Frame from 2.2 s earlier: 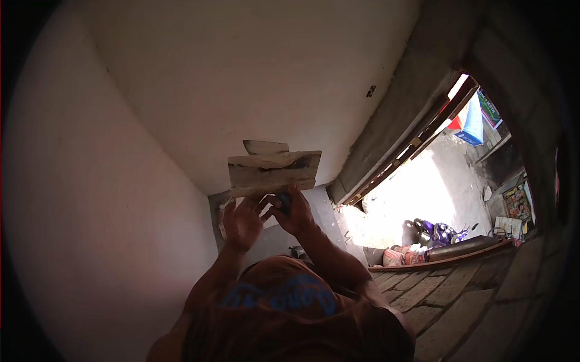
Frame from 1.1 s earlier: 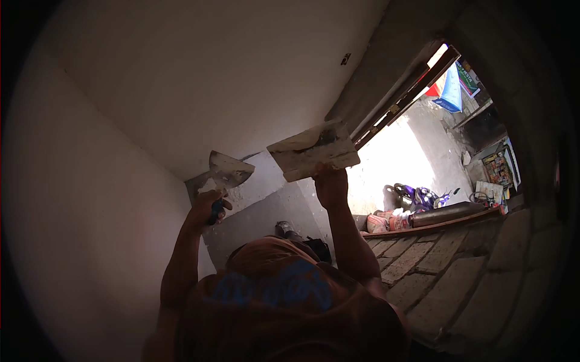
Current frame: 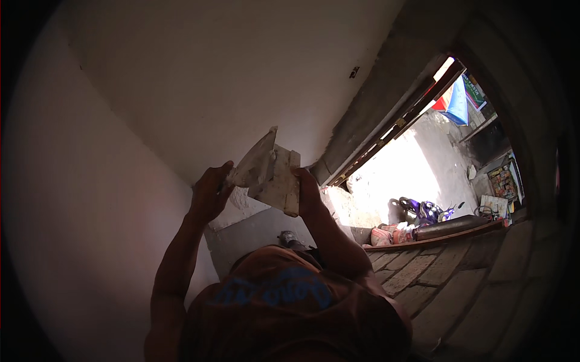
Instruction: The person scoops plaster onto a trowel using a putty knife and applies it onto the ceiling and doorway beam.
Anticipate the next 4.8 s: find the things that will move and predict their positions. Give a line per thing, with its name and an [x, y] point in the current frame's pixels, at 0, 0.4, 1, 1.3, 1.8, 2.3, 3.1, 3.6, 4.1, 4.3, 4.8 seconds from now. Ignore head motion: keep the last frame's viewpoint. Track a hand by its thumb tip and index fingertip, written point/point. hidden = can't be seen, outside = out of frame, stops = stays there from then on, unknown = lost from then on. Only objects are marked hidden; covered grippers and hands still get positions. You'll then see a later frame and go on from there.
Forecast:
rectangular plastering trowel: [279, 180] [333, 94] hidden hidden hidden hidden hidden hidden hidden hidden hidden
blue-handled putty knife: [248, 167] [238, 151] [246, 129] [249, 123] hidden hidden hidden hidden hidden hidden [178, 199]
left hand: [230, 184]/[228, 164] [222, 172]/[220, 158] [231, 153]/[229, 145] [238, 146]/[236, 138] [236, 160]/[232, 153] [221, 182]/[213, 177] [221, 188]/[214, 182] [212, 198]/[205, 192] [209, 214]/[204, 210] [203, 218]/[198, 214] [188, 219]/[191, 217]
right hand: [296, 166]/[279, 162] [362, 98]/[347, 81] unknown

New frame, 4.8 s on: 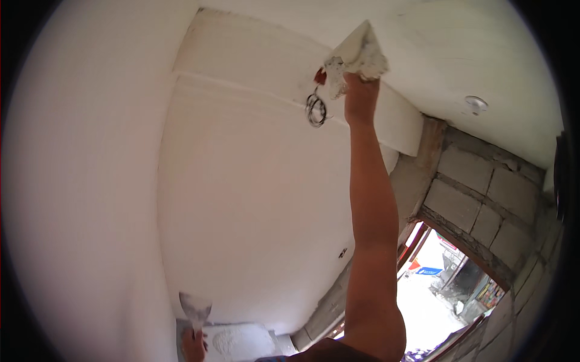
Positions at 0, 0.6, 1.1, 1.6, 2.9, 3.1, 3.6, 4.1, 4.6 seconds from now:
rectangular plastering trowel: [359, 58] [256, 249] [264, 251] [283, 302] hidden hidden [417, 60] [466, 61] [511, 105]
blue-handled putty knife: [196, 315] [212, 257] [222, 265] [213, 266] [235, 266] [227, 272] [204, 278] [224, 272] [230, 278]
left hand: [200, 332]/[201, 333] [199, 269]/[211, 276] [207, 278]/[220, 285] [206, 280]/[213, 280] [231, 282]/[238, 286] [222, 286]/[230, 290] [202, 300]/[208, 301] [222, 288]/[228, 291] [226, 296]/[232, 302]
right hand: [347, 76]/[359, 55] [256, 257]/[243, 241] [274, 262]/[256, 246] [283, 306]/[284, 291] [524, 84]/[538, 80] [479, 73]/[497, 66] [413, 72]/[430, 60] [489, 62]/[497, 69] [510, 87]/[514, 88]

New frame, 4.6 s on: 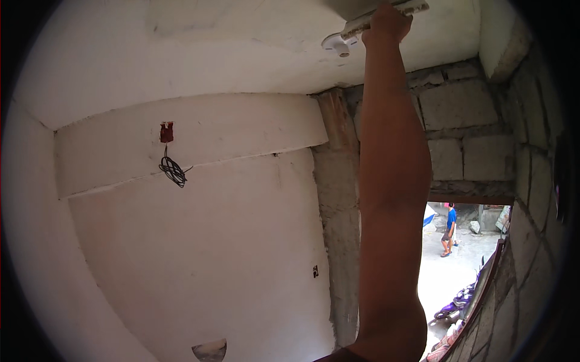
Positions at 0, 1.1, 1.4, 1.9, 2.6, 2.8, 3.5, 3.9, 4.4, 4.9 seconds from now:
rectangular plastering trowel: [381, 16] [238, 264] [243, 348] [316, 237] outside outside [199, 318] [220, 356] [258, 350] [276, 325]
blue-handled putty knife: [210, 352] [174, 319] [214, 342] [236, 349] [240, 333] [241, 330] [209, 358] outside [189, 347] [243, 358]
left hand: outside [188, 340]/[191, 337] [213, 354]/[206, 345] outside/[222, 356] [228, 352]/[223, 345] [232, 346]/[228, 339] outside outside outside outside/[228, 361]
right hand: outside [248, 225]/[237, 220] [250, 330]/[236, 331] [327, 230]/[324, 215] outside outside [212, 330]/[200, 319] [230, 358]/[210, 354] [261, 344]/[254, 338] [293, 320]/[281, 309]

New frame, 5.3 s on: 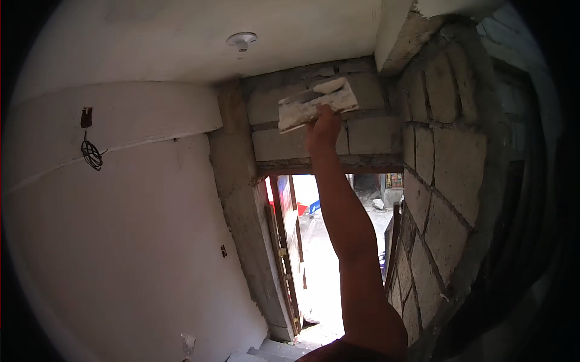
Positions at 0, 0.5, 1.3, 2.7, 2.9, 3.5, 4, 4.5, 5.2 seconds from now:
rectangular plastering trowel: [317, 104] [347, 6] [275, 19] [271, 320] [272, 319] [260, 306] [283, 172] [350, 19] outside
blue-handled putty knife: [188, 347] [222, 322] [213, 326] [191, 332] [225, 333] [227, 303] [208, 324] hidden hidden
left hand: outside/[187, 361] [229, 343]/[223, 339] [217, 344]/[218, 343] [200, 353]/[207, 350] [225, 357]/[233, 357] [224, 327]/[213, 314] [208, 345]/[199, 336] [227, 350]/[221, 345] unknown
right hand: [318, 107]/[323, 102] outside outside [274, 319]/[271, 317] [283, 311]/[276, 313] [271, 292]/[257, 296] [293, 167]/[289, 161] [342, 19]/[350, 13] outside

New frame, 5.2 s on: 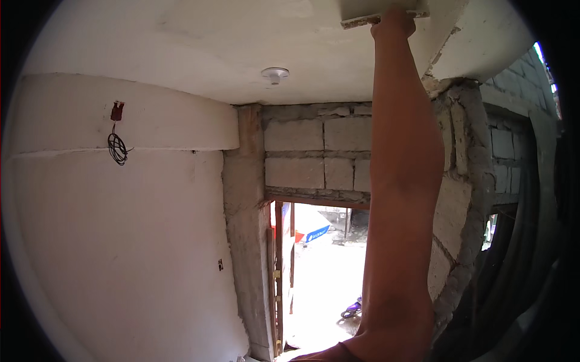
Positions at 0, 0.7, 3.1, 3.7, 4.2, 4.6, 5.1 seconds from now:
rectangular plastering trowel: [381, 14] [273, 177] [373, 56] [341, 27] [388, 23] [395, 12] [307, 27]
blue-handled putty knife: hidden [212, 332] [232, 341] hidden hidden hidden hidden
right hand: [381, 24]/[392, 14] [282, 196]/[289, 167] [369, 66]/[377, 51] outside [383, 34]/[404, 20] [387, 21]/[413, 10] [310, 48]/[328, 24]

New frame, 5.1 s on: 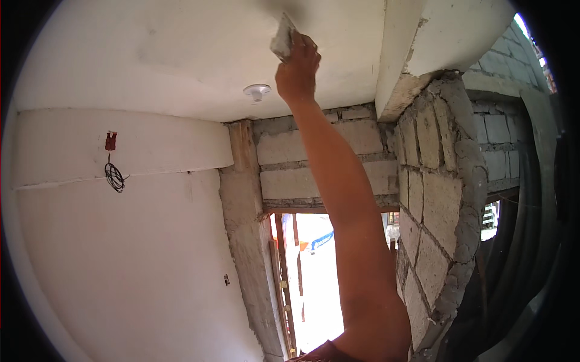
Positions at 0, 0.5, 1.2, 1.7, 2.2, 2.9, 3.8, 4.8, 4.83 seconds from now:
rectangular plastering trowel: [285, 39] [272, 132] [308, 323] [358, 334] [417, 241] outside [427, 12] [417, 348] [415, 348]
blue-handled putty knife: hidden [226, 350] [260, 311] [346, 330] hidden hidden [381, 356] [402, 301] [405, 304]
right hand: [290, 60]/[305, 33] [257, 143]/[253, 114] [313, 332]/[309, 326] [372, 325]/[361, 323] [411, 258]/[432, 235] [412, 2]/outside [435, 30]/[427, 22] [432, 351]/[435, 340] [433, 349]/[435, 338]

